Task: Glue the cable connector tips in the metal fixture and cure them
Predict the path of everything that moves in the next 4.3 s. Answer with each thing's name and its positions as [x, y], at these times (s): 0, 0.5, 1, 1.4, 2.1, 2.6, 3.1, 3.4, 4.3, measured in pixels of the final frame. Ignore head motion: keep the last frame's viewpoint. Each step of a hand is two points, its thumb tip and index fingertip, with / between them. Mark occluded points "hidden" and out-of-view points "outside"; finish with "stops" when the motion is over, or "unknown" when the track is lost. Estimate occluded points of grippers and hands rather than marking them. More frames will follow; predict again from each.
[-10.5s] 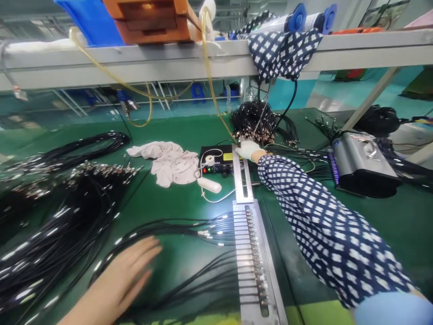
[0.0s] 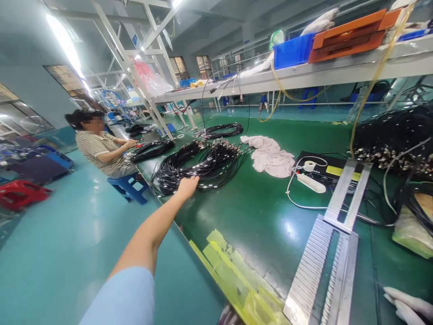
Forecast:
bundle of black cables with metal tips: hidden [196, 180] [195, 112] [223, 235] [233, 318] [286, 309] [307, 322] [310, 319] outside

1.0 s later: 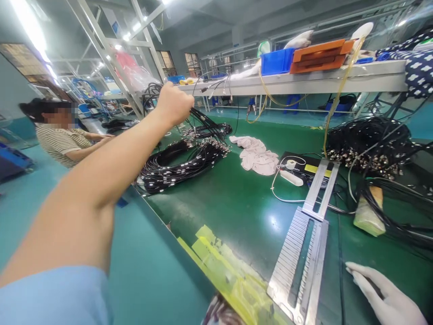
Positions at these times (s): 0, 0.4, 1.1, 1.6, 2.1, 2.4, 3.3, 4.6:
bundle of black cables with metal tips: [186, 108] [213, 228] [222, 303] [269, 284] [285, 287] [288, 285] [299, 303] [276, 315]
left hand: [196, 114]/[192, 112] [222, 239]/[208, 235] outside [263, 203]/[273, 172] [246, 135]/[252, 121] [259, 143]/[266, 143] [322, 171]/[309, 181] [331, 126]/[310, 133]
right hand: [353, 272]/[347, 267] [348, 271]/[337, 266] [261, 204]/[254, 213] [283, 231]/[269, 221] [287, 235]/[274, 236] [289, 232]/[279, 217] [314, 207]/[297, 193] [290, 185]/[281, 181]

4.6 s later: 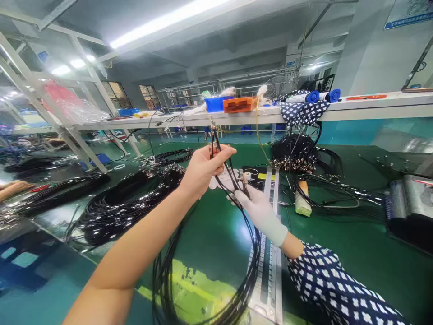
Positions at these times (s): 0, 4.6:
bundle of black cables with metal tips: [230, 293] [278, 271]
left hand: [235, 148]/[232, 152] [219, 208]/[214, 219]

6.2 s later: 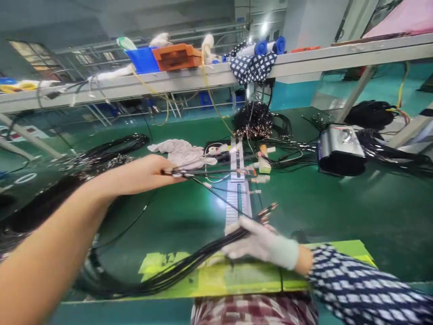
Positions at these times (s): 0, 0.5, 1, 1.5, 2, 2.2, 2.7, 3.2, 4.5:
bundle of black cables with metal tips: [118, 280] [162, 201] [162, 205] [163, 199] [164, 204] [164, 204] [170, 198] [176, 191] [170, 199]
left hand: [173, 164]/[159, 169] [225, 199]/[223, 191] [228, 201]/[219, 202] [226, 195]/[224, 198] [223, 202]/[217, 210] [223, 202]/[218, 210] [232, 194]/[233, 196] [228, 190]/[234, 191] [227, 203]/[229, 204]
right hand: [240, 209]/[228, 225] [237, 262]/[239, 258] [242, 274]/[239, 264] [219, 240]/[216, 220] [212, 250]/[214, 244] [221, 244]/[219, 239] [256, 185]/[253, 186] stops

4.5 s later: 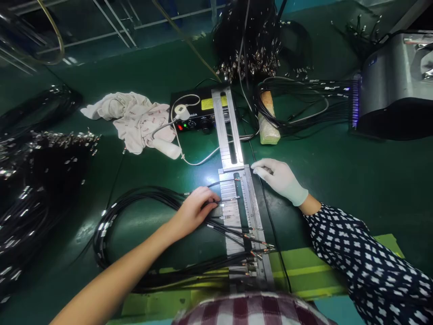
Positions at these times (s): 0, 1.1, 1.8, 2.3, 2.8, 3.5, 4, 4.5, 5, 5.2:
bundle of black cables with metal tips: [114, 227] [122, 221] [112, 228] [127, 215] [133, 213] [116, 234] [115, 233] [111, 243] stops
left hand: [216, 201]/[219, 200] [216, 193]/[225, 185] [204, 201]/[205, 202] [222, 191]/[226, 190] [225, 191]/[231, 188] [217, 199]/[226, 184] [216, 205]/[228, 191] [204, 230]/[208, 220] [214, 229]/[216, 223] [224, 219]/[223, 219]
right hand: [257, 169]/[252, 169] [255, 168]/[251, 170] [263, 180]/[258, 180] [262, 179]/[257, 179] [262, 179]/[257, 180] [262, 179]/[257, 179] [261, 178]/[257, 177] [264, 184]/[260, 183] [263, 188]/[258, 187] [241, 218]/[242, 212]

